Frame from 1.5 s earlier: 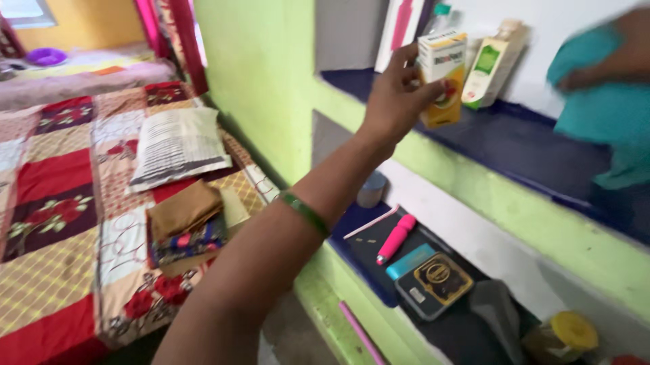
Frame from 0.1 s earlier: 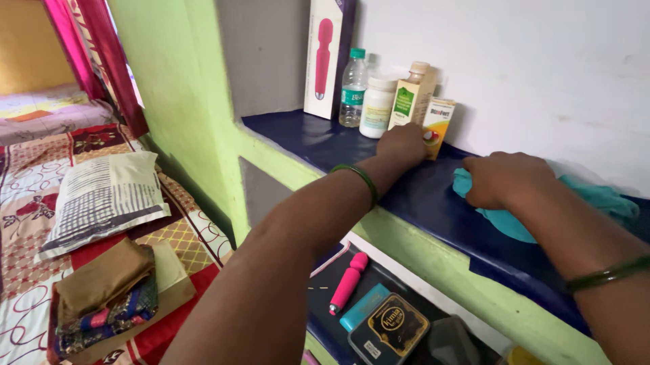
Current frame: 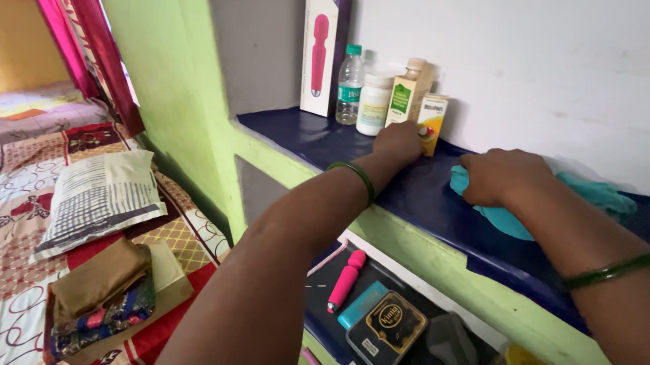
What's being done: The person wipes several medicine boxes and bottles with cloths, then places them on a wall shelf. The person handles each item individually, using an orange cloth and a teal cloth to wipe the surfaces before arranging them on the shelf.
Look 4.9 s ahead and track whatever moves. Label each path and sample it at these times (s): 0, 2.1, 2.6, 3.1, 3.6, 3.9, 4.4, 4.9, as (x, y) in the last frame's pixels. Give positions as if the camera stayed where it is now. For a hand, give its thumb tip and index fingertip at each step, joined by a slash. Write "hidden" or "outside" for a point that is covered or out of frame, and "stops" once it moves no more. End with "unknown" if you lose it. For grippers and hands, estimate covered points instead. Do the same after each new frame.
teal cloth: (548, 201) hidden outside outside outside outside outside outside
left hand: (425, 149)/(414, 137) outside outside outside outside outside outside outside

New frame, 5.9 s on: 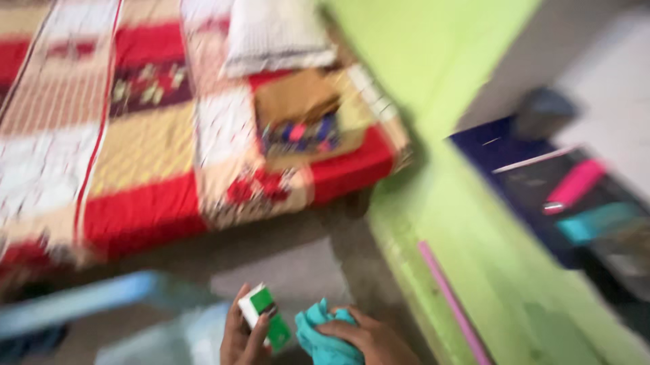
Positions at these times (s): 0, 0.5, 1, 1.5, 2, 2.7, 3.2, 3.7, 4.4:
teal cloth: (327, 337) outside outside outside outside outside outside outside outside
small green and white box: (266, 316) outside hidden outside outside outside outside outside hidden
left hand: (265, 317)/(247, 288) outside/(617, 86) unknown

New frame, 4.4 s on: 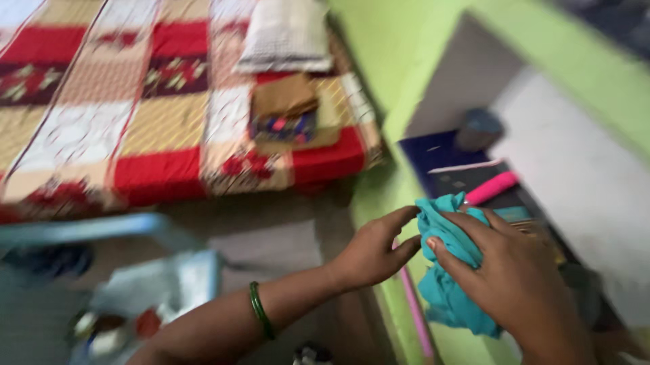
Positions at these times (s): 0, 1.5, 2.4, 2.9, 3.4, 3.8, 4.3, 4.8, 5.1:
teal cloth: (452, 262) (204, 342) (192, 353) (203, 359) stops
flat white and blue box: hidden (176, 361) (130, 348) (195, 295) (214, 294) (219, 294) (221, 295) (218, 293) (219, 289)
long white printed tube: hidden (174, 321) (174, 321) (171, 317) (180, 319) (180, 312) (180, 307) (144, 319) (159, 303)
white tube with red patch: hidden (194, 315) (194, 315) (194, 315) (194, 315) (199, 311) (171, 312) (148, 309) (168, 297)
left hand: (419, 243)/(418, 206) (169, 364)/outside (125, 356)/(114, 362) (169, 319)/(170, 325) (184, 325)/(177, 334) (196, 309)/(168, 324) (192, 313)/(168, 319) (159, 305)/(156, 304) (181, 299)/(184, 297)
right hand: (433, 248)/(445, 214) (199, 330)/(200, 321) (170, 364)/(176, 342) (195, 297)/(199, 289) (217, 294)/(219, 288) (222, 295)/(225, 289) (224, 296)/(227, 289) (220, 294)/(223, 285) (222, 290)/(224, 280)

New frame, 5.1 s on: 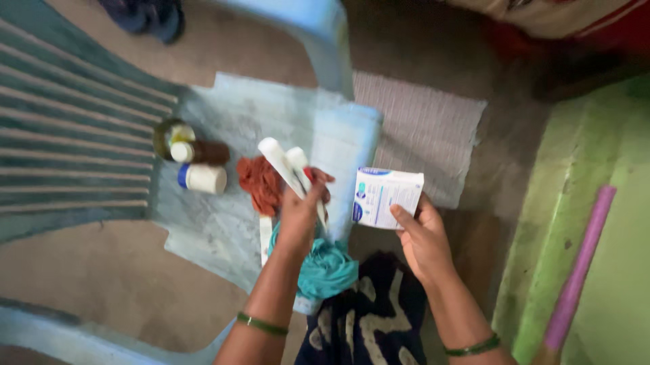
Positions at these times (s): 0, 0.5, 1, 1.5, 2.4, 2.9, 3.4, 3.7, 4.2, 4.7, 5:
flat white and blue box: (387, 199) (551, 232) hidden hidden hidden hidden hidden hidden hidden hidden hidden
long white printed tube: (283, 167) (354, 160) outside hidden hidden hidden hidden hidden hidden hidden hidden
white tube with red patch: (304, 172) (394, 167) hidden hidden hidden hidden hidden hidden hidden hidden hidden
left hand: (322, 183)/(324, 180) (444, 205)/(427, 183) unknown
right hand: (395, 207)/(397, 186) (615, 282)/(616, 204) unknown

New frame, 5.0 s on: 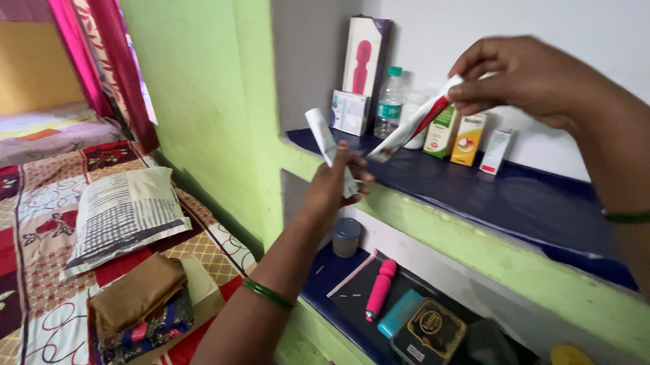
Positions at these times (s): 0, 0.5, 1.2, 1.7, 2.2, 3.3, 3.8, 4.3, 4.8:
long white printed tube: (328, 149) (408, 126) (458, 154) (523, 160) (557, 178) hidden hidden hidden hidden
white tube with red patch: (416, 120) (521, 153) (504, 182) (528, 187) (528, 187) hidden hidden hidden hidden
left hand: (345, 141)/(363, 161) (398, 139)/(416, 179) (466, 172)/(448, 174) (522, 189)/(486, 145) (506, 210)/(495, 204) (360, 324)/(344, 295) outside outside outside
right hand: (453, 96)/(453, 81) (514, 169)/(533, 140) (503, 183)/(509, 168) (573, 123)/(552, 120) (549, 184)/(551, 163) (367, 294)/(366, 260) outside outside outside

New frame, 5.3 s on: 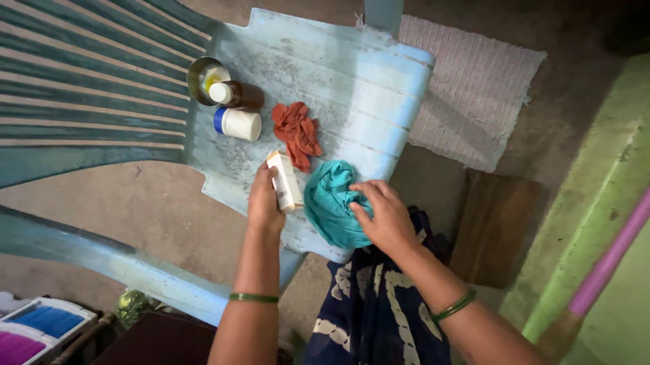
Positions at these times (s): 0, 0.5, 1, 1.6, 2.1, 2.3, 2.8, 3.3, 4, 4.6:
slim white box with yellow ends: (284, 181) (308, 179) (284, 177) (332, 154) (346, 137) (344, 142) (351, 153) (329, 135) (355, 139) (331, 123)
orange cloth: (297, 132) (297, 132) (279, 115) (337, 133) (392, 134) (366, 123) (386, 177) (346, 170) (367, 128) (360, 118)
left hand: (274, 171)/(278, 156) (290, 162)/(294, 150) (259, 159)/(277, 152) (313, 126)/(320, 121) (323, 113)/(327, 100) (324, 114)/(338, 103) (333, 121)/(340, 114) (313, 124)/(315, 108) (362, 148)/(354, 131) (343, 129)/(330, 118)
right hand: (350, 207)/(352, 188) (340, 183)/(342, 165) (287, 144)/(277, 126) (337, 158)/(331, 131) (383, 160)/(384, 130) (369, 168)/(356, 111) (366, 189)/(372, 164) (355, 191)/(344, 166) (350, 146)/(359, 126) (362, 147)/(359, 118)

